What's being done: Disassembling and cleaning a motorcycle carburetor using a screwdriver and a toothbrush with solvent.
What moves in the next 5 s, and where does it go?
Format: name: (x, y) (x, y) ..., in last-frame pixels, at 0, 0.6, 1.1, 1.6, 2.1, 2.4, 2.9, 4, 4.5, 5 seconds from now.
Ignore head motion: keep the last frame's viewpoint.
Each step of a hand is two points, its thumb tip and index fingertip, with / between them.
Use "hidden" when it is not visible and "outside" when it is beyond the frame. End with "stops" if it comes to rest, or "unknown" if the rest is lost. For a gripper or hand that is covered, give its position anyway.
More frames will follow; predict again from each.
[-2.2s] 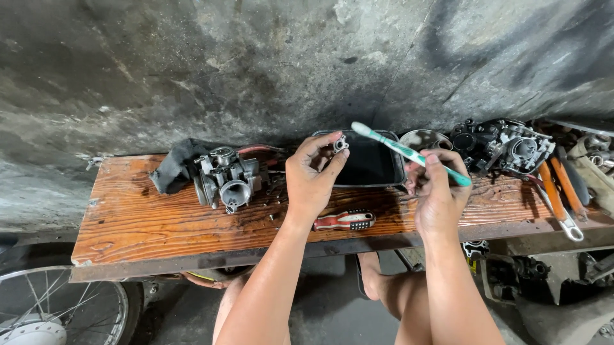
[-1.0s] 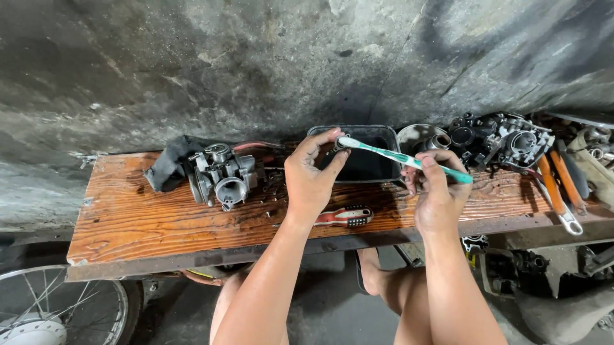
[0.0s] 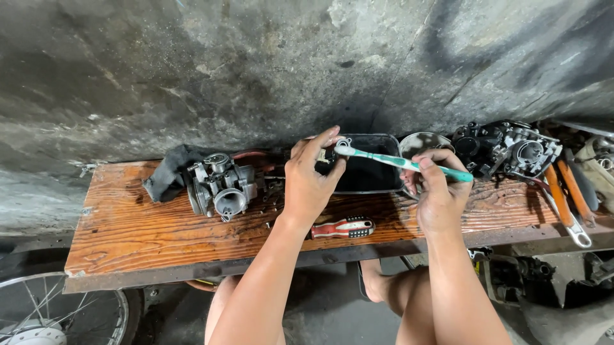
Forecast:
green and white toothbrush: (404, 163) (412, 161) (407, 156) (395, 171) (401, 156) (402, 159) (400, 161) (407, 157) (410, 151) (409, 149)
left hand: (343, 158)/(338, 128) (343, 153)/(337, 131) (346, 156)/(337, 137) (345, 157)/(337, 140) (343, 159)/(334, 139) (347, 160)/(338, 141) (344, 159)/(334, 138) stops
right hand: (424, 160)/(417, 160) (436, 158)/(427, 159) (430, 157)/(423, 156) (402, 165)/(398, 166) (425, 154)/(417, 153) (430, 155)/(419, 155) (426, 157)/(417, 156) (431, 152)/(423, 152) (436, 148)/(428, 148) (433, 146)/(424, 147)

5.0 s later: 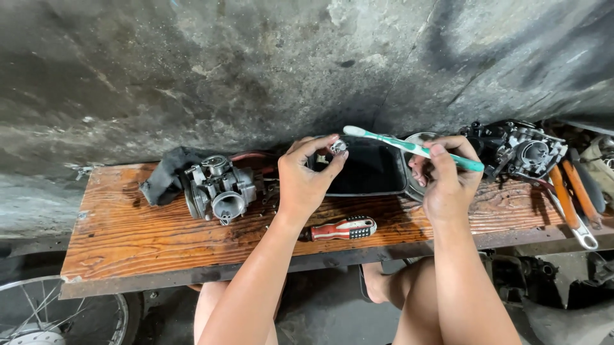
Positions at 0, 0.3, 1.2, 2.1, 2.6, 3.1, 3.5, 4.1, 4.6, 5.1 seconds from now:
green and white toothbrush: (413, 148) (406, 150) (414, 151) (396, 166) (391, 172) (376, 171) stops
small metal carburetor cover: (338, 148) (338, 150) (334, 146) (339, 147) (341, 150) (343, 157) (336, 154) (339, 160) (338, 164) (316, 175)
left hand: (344, 155)/(337, 137) (342, 155)/(338, 136) (340, 155)/(329, 133) (341, 155)/(334, 139) (347, 162)/(338, 143) (344, 168)/(339, 148) (339, 162)/(334, 144) (339, 168)/(322, 130) (338, 171)/(327, 139) (324, 175)/(312, 137)
right hand: (438, 145)/(429, 146) (429, 146)/(422, 147) (437, 147)/(429, 148) (400, 148)/(417, 141) (409, 161)/(413, 155) (353, 175)/(364, 138) (349, 171)/(360, 143) (340, 179)/(349, 148) (340, 174)/(338, 155) (344, 181)/(344, 167)

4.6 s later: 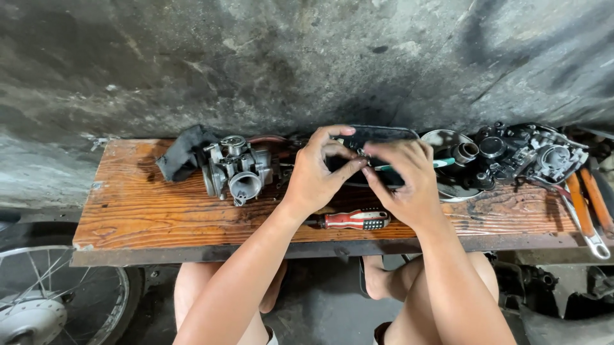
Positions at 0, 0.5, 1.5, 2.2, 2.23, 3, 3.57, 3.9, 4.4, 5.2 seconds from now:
small metal carburetor cover: (363, 156) (340, 166) (295, 185) hidden hidden hidden (325, 215) (321, 225) (328, 216) (325, 229)
dark gray rag: (182, 152) (182, 152) (147, 138) (325, 222) (327, 222) (323, 232) (315, 234) (314, 241) (315, 242) (306, 236)
left hand: (361, 164)/(354, 131) (351, 166)/(343, 126) (141, 141)/(132, 135) (329, 229)/(324, 211) (331, 230)/(327, 211) (311, 232)/(321, 231) (303, 228)/(316, 219) (310, 226)/(315, 234) (303, 225)/(317, 229) (287, 219)/(304, 220)
right hand: (365, 167)/(365, 147) (366, 174)/(368, 160) (297, 191)/(302, 182) (335, 224)/(345, 220) (337, 225)/(347, 220) (326, 245)/(330, 240) (324, 223)/(334, 219) (316, 237)/(324, 232) (326, 222)/(338, 220) (326, 236)/(325, 223)

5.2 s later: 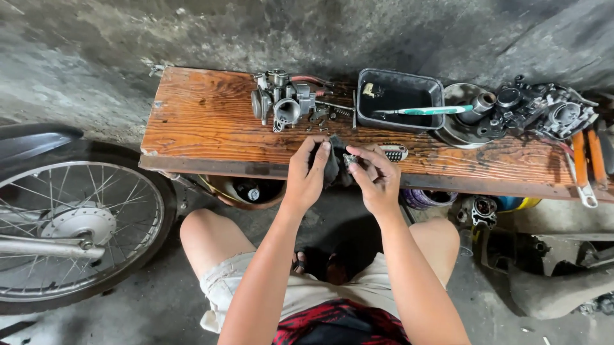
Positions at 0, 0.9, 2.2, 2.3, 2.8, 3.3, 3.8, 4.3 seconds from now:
small metal carburetor cover: (350, 159) (349, 159) (344, 153) (345, 154) (339, 148) (337, 149) (342, 159) (344, 157)
dark gray rag: (334, 161) (336, 166) (336, 164) (339, 166) (341, 168) (352, 167) (350, 173) (352, 175)
left hand: (320, 141)/(334, 146) (333, 149)/(340, 146) (333, 144)/(338, 141) (336, 147)/(347, 143) (340, 154)/(342, 143) (337, 157)/(338, 153) (342, 164)/(345, 155) (345, 163)/(347, 159)
right hand: (350, 166)/(351, 154) (349, 163)/(357, 152) (345, 162)/(352, 160) (347, 161)/(352, 160) (350, 164)/(353, 159) (373, 152)/(370, 152) (347, 160)/(352, 154) (349, 167)/(355, 161)

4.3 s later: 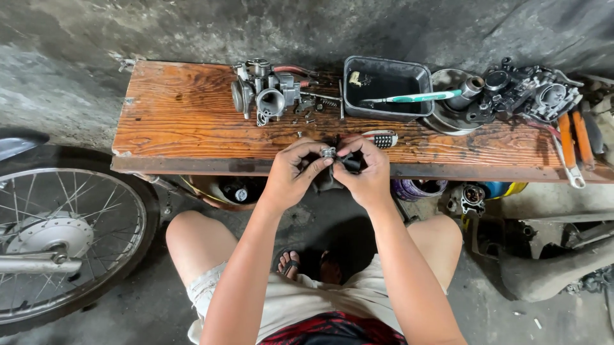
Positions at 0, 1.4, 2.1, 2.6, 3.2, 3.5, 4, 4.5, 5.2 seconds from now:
left hand: (329, 158)/(331, 154) (327, 158)/(332, 149) (325, 154)/(324, 146) (326, 155)/(323, 141) (329, 157)/(325, 141) (327, 155)/(321, 139) (324, 162)/(326, 144) (322, 161)/(320, 141) (321, 156)/(320, 145)
right hand: (334, 162)/(340, 156) (336, 155)/(349, 141) (335, 155)/(354, 139) (332, 155)/(342, 151) (331, 156)/(333, 150) (326, 164)/(327, 162) (333, 155)/(338, 148) (333, 151)/(341, 149) (328, 156)/(329, 151)

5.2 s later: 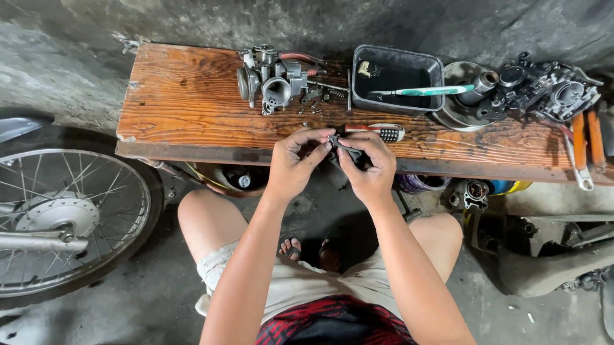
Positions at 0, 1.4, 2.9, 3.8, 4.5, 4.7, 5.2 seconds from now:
small metal carburetor cover: (333, 140) (322, 149) (405, 54) hidden hidden hidden hidden
dark gray rag: (345, 156) (348, 153) (439, 43) (405, 49) (404, 43) (409, 38) (399, 79)
left hand: (331, 147)/(331, 135) (315, 155)/(321, 146) (397, 67)/(397, 53) (341, 136)/(343, 123) (341, 134)/(342, 120) (340, 134)/(341, 120) (336, 136)/(336, 121)
right hand: (338, 147)/(340, 141) (351, 137)/(357, 135) (431, 15)/(415, 43) (420, 16)/(419, 43) (421, 10)/(422, 17) (427, 5)/(426, 37) (391, 78)/(388, 59)

